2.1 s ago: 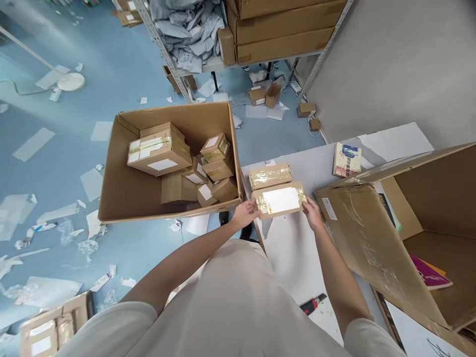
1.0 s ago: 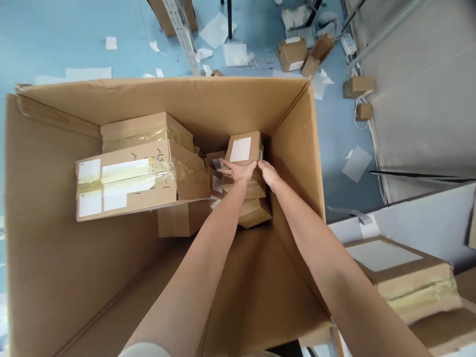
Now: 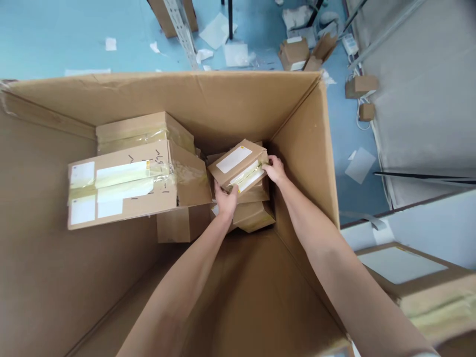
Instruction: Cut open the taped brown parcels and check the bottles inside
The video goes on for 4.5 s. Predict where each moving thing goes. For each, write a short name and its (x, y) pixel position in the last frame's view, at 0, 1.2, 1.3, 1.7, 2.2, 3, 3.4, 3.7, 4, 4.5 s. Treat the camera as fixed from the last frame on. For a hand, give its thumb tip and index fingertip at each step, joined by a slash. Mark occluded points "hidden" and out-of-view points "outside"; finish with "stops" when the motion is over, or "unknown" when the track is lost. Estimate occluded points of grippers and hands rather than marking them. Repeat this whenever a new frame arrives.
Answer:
small taped brown parcel with narrow labels: (240, 168) hidden hidden outside outside outside outside outside outside outside

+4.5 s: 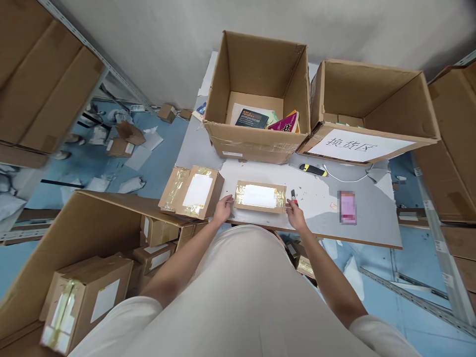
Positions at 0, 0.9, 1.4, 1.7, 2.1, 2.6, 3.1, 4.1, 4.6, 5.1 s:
red and black utility knife: (294, 199) (294, 199) (294, 199) (294, 199) (294, 199) (296, 200) (282, 177) (243, 180) (252, 182) (289, 191)
left hand: (232, 201)/(234, 196) (238, 195)/(238, 202) (238, 215)/(238, 204) (239, 207)/(239, 205) (240, 192)/(237, 200) (235, 193)/(236, 195) (247, 211)/(252, 201) (249, 211)/(252, 200) (249, 212)/(252, 200) (242, 206)/(251, 201)
right hand: (285, 207)/(284, 199) (280, 201)/(279, 208) (278, 223)/(279, 204) (281, 212)/(279, 208) (280, 195)/(280, 204) (291, 214)/(300, 206) (283, 196)/(279, 180) (267, 197)/(249, 192) (270, 199)/(254, 194) (312, 206)/(289, 198)

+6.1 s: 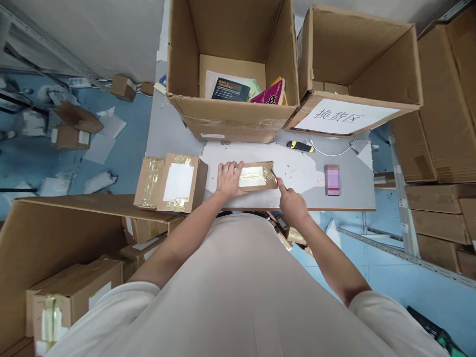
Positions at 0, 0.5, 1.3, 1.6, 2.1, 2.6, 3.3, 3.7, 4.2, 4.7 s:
small taped brown parcel with narrow labels: (249, 177) (249, 178) (251, 177) (252, 180) (249, 178) (252, 173) (252, 174) (253, 176) (254, 174) (253, 185)
red and black utility knife: (278, 181) (278, 190) (270, 179) (275, 181) (275, 199) (286, 158) (282, 176) (283, 184) (297, 186) (287, 184)
left hand: (248, 191)/(242, 163) (245, 189)/(243, 163) (240, 187)/(235, 175) (239, 188)/(233, 173) (236, 160)/(237, 153) (239, 185)/(224, 176) (251, 189)/(239, 161) (250, 188)/(239, 162) (252, 193)/(236, 160) (230, 186)/(228, 179)
right hand: (286, 199)/(279, 179) (287, 208)/(281, 189) (269, 178)/(268, 174) (272, 182)/(271, 180) (275, 194)/(272, 190) (286, 164)/(282, 161) (287, 186)/(282, 171) (289, 199)/(282, 181) (292, 195)/(296, 183) (283, 185)/(283, 182)

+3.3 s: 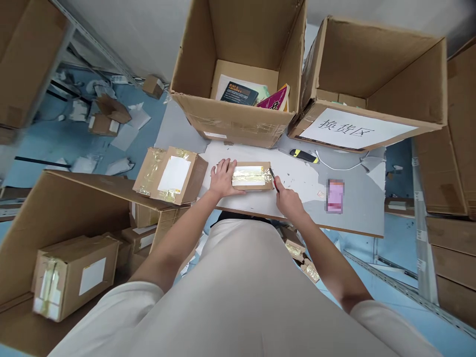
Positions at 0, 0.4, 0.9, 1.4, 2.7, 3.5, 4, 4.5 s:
small taped brown parcel with narrow labels: (248, 177) (247, 178) (247, 177) (246, 189) (246, 183) stops
red and black utility knife: (275, 182) (275, 191) (291, 195) (280, 191) (278, 190) (250, 181) (261, 185) (300, 203)
left hand: (243, 191)/(235, 161) (243, 190)/(235, 163) (243, 195)/(232, 160) (223, 185)/(224, 178) (224, 186)/(222, 178) (228, 194)/(237, 192) stops
right hand: (280, 194)/(278, 178) (280, 208)/(276, 188) (284, 204)/(292, 192) (275, 192)/(278, 189) (276, 192)/(277, 187) (248, 187)/(233, 178) (265, 191)/(250, 181) (304, 212)/(291, 194)

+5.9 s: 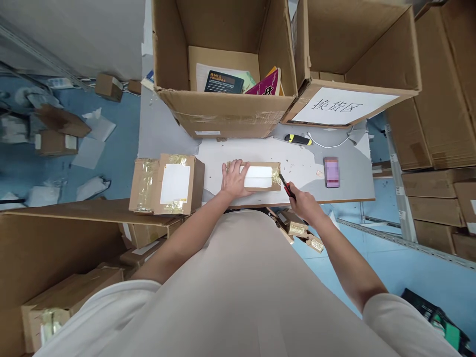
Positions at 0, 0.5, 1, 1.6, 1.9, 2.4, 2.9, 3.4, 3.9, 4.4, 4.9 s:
red and black utility knife: (287, 187) (285, 193) (301, 198) (284, 169) (286, 202) (303, 161) (298, 172) (305, 174) (305, 184) (317, 194) (294, 171)
right hand: (292, 196)/(289, 182) (289, 202)/(289, 187) (294, 204)/(299, 189) (274, 169)/(275, 170) (278, 197)/(276, 198) (292, 166)/(291, 165) (291, 184)/(289, 168) (293, 183)/(287, 168) (295, 193)/(289, 179) (307, 195)/(308, 181) (288, 176)/(295, 165)

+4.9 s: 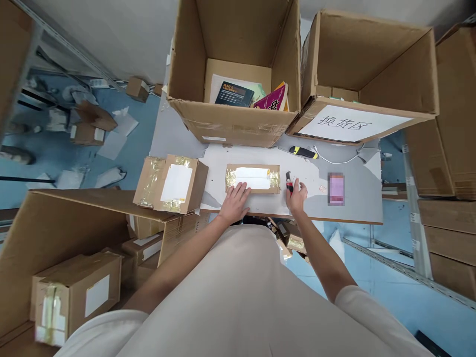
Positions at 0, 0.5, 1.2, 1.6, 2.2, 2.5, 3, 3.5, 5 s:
small taped brown parcel with narrow labels: (253, 178) (251, 180) (254, 176) (254, 177) (256, 179) (254, 178) (253, 178) (254, 178) (253, 161)
red and black utility knife: (290, 185) (287, 204) stops
pale green product box: hidden hidden (253, 174) (253, 174) (253, 174) (253, 174) (251, 175) (248, 176) (286, 195)
white packing wrap: hidden hidden (251, 183) (251, 183) (251, 183) (257, 187) (255, 192) hidden (253, 166)
left hand: (249, 208)/(252, 189) (252, 213)/(252, 189) (229, 189)/(233, 166) (226, 182)/(232, 181) (234, 190)/(230, 183) (227, 186)/(228, 177) (254, 196)/(251, 193) unknown
right hand: (288, 189)/(297, 178) (256, 170)/(255, 165) (267, 200)/(262, 199) (274, 189)/(267, 186) (283, 196)/(283, 191) (276, 193)/(275, 178) (269, 188)/(263, 181) (272, 181)/(269, 172) (300, 213)/(306, 180)

